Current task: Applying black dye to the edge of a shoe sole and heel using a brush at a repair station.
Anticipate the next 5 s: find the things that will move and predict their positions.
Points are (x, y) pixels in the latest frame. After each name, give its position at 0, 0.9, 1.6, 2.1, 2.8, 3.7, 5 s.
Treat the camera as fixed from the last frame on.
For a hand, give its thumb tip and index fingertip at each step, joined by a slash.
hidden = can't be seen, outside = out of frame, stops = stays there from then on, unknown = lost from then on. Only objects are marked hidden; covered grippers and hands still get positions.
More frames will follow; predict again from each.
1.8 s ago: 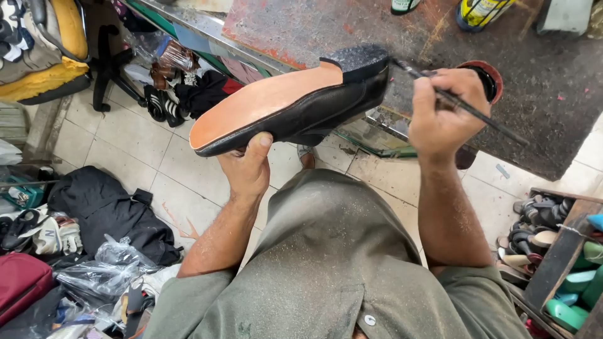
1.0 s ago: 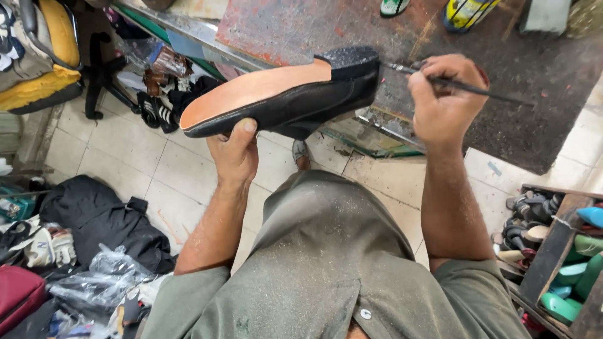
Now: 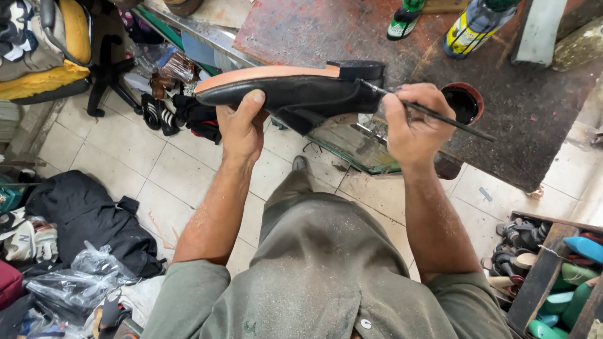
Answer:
black leather shoe with tan sole: (294, 92) (280, 67) (287, 67) (292, 71) (291, 70) (286, 65) (274, 163)
thin black paintbrush: (427, 111) (512, 121) (508, 127) (431, 88) (428, 99) (397, 109) (361, 219)
left hand: (263, 91)/(252, 79) (256, 63)/(246, 37) (240, 63)/(257, 50) (240, 73)/(245, 53) (241, 72)/(244, 52) (252, 74)/(239, 48) (227, 137)/(251, 128)
right hand: (389, 89)/(400, 98) (477, 104)/(480, 104) (472, 108)/(488, 111) (408, 72)/(417, 76) (399, 79)/(409, 87) (358, 84)/(369, 95) (320, 206)/(331, 210)

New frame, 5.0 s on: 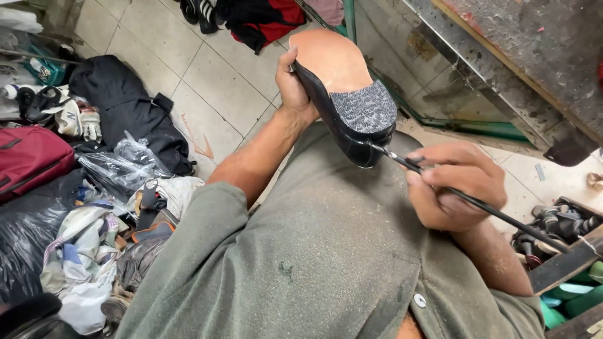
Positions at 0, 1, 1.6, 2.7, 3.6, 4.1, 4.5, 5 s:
black leather shoe with tan sole: (344, 94) (346, 100) (347, 99) (338, 52) outside outside (375, 2) (362, 49)
thin black paintbrush: (466, 197) (454, 200) (441, 189) outside outside outside outside outside
left hand: (296, 49)/(326, 42) (299, 57)/(328, 51) (294, 57)/(321, 52) (279, 18)/outside outside outside outside outside
right hand: (411, 167)/(428, 177) (413, 162)/(422, 175) (403, 152)/(411, 165) outside outside outside outside outside

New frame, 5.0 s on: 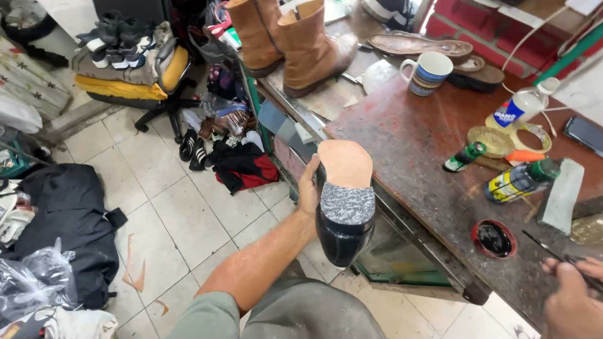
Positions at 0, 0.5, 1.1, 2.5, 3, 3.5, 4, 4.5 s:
black leather shoe with tan sole: (345, 200) (310, 166) (297, 174) (289, 195) (296, 192) (297, 187) (287, 198) (289, 201)
thin black paintbrush: (570, 264) (402, 238) (342, 216) (337, 280) (344, 260) (336, 274) (350, 241) (352, 256)
left hand: (319, 155)/(344, 153) (284, 144)/(313, 140) (276, 138)/(308, 137) (278, 160)/(321, 188) (275, 159)/(307, 162) (269, 154)/(292, 150) (270, 162)/(302, 166) (277, 168)/(314, 193)
right hand: (565, 264)/(567, 265) (373, 214)/(397, 223) (323, 200)/(329, 211) (297, 245)/(308, 256) (304, 242)/(317, 243) (297, 240)/(300, 245) (320, 232)/(322, 235) (309, 237)/(317, 241)

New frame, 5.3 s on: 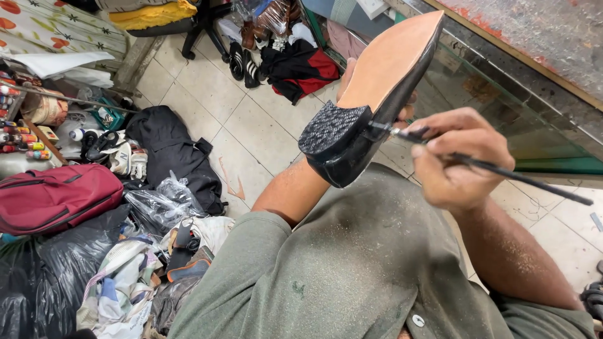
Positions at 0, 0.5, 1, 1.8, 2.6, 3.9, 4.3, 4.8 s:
black leather shoe with tan sole: (371, 101) (367, 99) (368, 103) (360, 98) (349, 77) hidden hidden hidden
thin black paintbrush: (481, 164) (468, 160) (470, 150) (448, 174) (442, 163) (432, 118) (416, 143) (446, 105)
left hand: (350, 61)/(413, 77) (343, 62)/(407, 82) (345, 66)/(406, 82) (324, 68)/(363, 52) (299, 54)/(322, 53) unknown
right hand: (420, 141)/(432, 147) (408, 136)/(427, 143) (411, 129)/(426, 137) (405, 157)/(418, 164) (397, 138)/(408, 147) (389, 96)/(395, 111) (382, 118)/(384, 132) (403, 78)/(414, 92)

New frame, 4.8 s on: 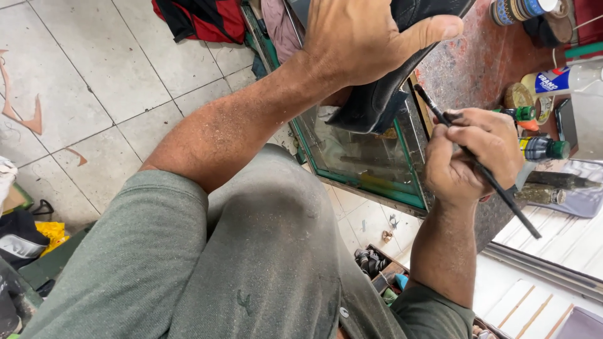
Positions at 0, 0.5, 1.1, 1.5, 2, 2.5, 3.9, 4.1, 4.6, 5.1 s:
black leather shoe with tan sole: hidden (377, 62) (323, 55) (331, 69) (329, 66) (328, 58) (302, 57) (318, 85) (371, 125) (417, 135)
thin black paintbrush: (477, 162) (444, 187) (426, 216) (386, 196) (395, 172) (374, 166) (479, 227) (513, 244) (519, 233) (520, 210)
right hand: (446, 122)/(452, 138) (421, 156)/(414, 164) (381, 184)/(399, 194) (349, 162)/(355, 178) (364, 139)/(372, 148) (339, 129)/(349, 144) (467, 205)/(469, 209) (504, 228)/(513, 231) (508, 215)/(511, 218) (516, 212)/(520, 221)

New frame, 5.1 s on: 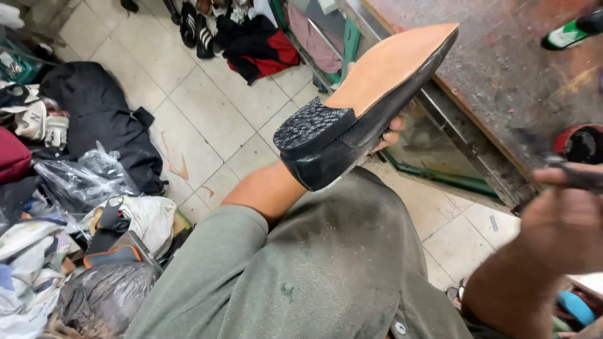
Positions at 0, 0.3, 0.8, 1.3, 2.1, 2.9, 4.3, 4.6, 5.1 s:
black leather shoe with tan sole: (366, 106) (368, 94) (364, 83) (370, 86) (377, 86) (379, 82) (359, 96) (359, 98) (333, 105)
thin black paintbrush: (575, 174) (481, 180) (438, 161) (463, 154) (449, 176) (425, 174) (494, 135) (506, 135) outside
left hand: (308, 107)/(350, 110) (356, 68)/(415, 96) (350, 53)/(408, 106) (369, 48)/(427, 100) (360, 51)/(415, 96) (356, 47)/(413, 79) (384, 45)/(441, 88) (387, 54)/(438, 98) (423, 109)/(454, 160)
right hand: (567, 179)/(579, 194) (428, 149)/(453, 157) (388, 137)/(410, 142) (410, 123)/(431, 132) (392, 143)/(411, 151) (361, 150)/(381, 155) (439, 101)/(456, 107) (460, 104)/(468, 112) outside

